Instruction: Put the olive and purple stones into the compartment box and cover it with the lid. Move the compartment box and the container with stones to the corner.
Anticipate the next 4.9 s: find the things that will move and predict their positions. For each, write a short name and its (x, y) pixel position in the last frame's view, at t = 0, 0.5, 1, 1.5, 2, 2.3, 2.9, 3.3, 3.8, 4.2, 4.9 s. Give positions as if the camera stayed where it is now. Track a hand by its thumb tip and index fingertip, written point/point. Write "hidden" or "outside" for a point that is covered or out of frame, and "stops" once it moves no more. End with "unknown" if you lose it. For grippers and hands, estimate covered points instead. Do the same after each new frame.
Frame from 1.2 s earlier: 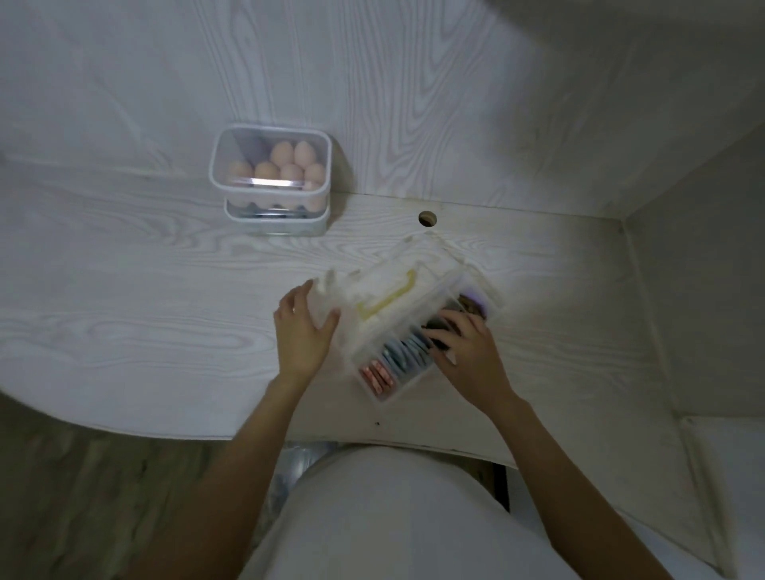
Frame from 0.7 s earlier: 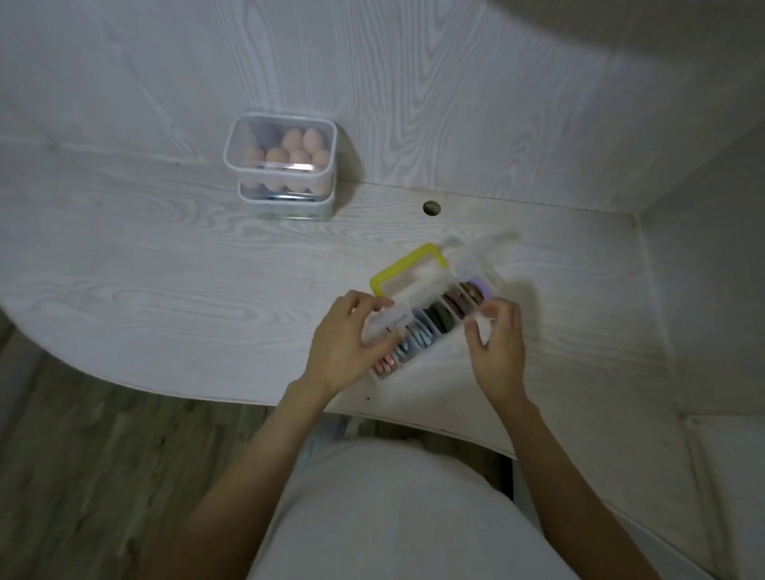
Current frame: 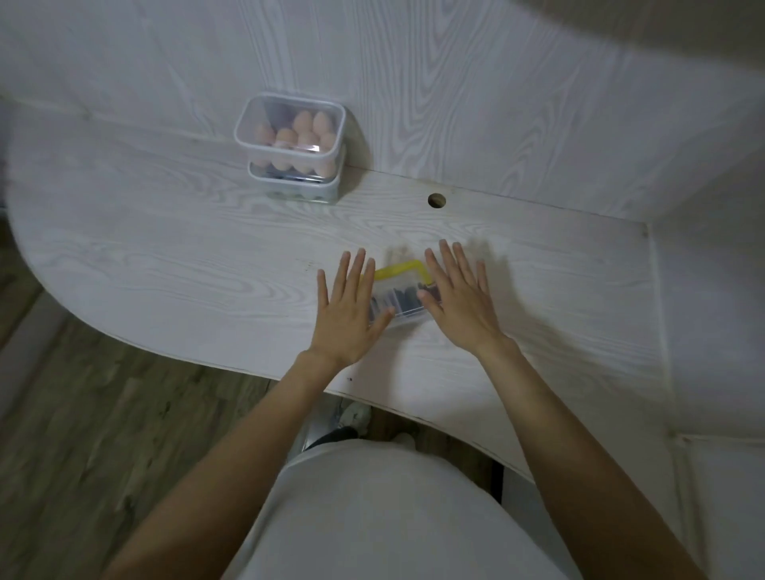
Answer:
clear compartment box with yellow handle: (404, 297) (398, 293) (397, 291) (534, 306) (594, 283) (625, 275) (648, 269) stops
stacked clear containers of eggs and stones: (293, 146) (293, 146) (293, 146) (293, 146) (293, 146) (293, 146) (293, 146) (293, 146) (306, 152) (301, 154) (495, 238)
left hand: (395, 307)/(370, 263) (388, 305)/(370, 263) (353, 296)/(331, 289) (500, 278)/(495, 264) (599, 246)/(577, 217) (645, 276)/(619, 244) (579, 243)/(589, 238) (299, 186)/(303, 180) (230, 115)/(237, 123) (235, 122)/(246, 128) (458, 217)/(437, 214)
right hand: (422, 288)/(431, 249) (416, 296)/(430, 262) (451, 295)/(478, 285) (582, 350)/(636, 336) (607, 346)/(650, 321) (609, 339)/(654, 318) (609, 284)/(616, 278) (399, 206)/(400, 200) (330, 141)/(337, 139) (315, 143)/(325, 140) (543, 246)/(544, 253)

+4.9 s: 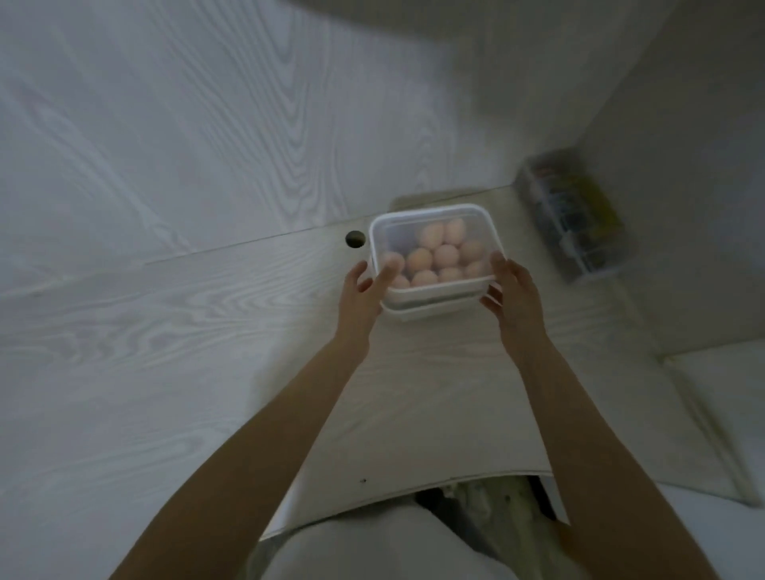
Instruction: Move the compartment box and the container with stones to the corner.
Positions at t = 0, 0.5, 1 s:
stacked clear containers of eggs and stones: (435, 258) (499, 203) (487, 184)
left hand: (396, 264)/(368, 262) (487, 201)/(456, 218) (481, 181)/(471, 197)
right hand: (490, 257)/(490, 258) (549, 221)/(534, 223) (544, 190)/(526, 193)

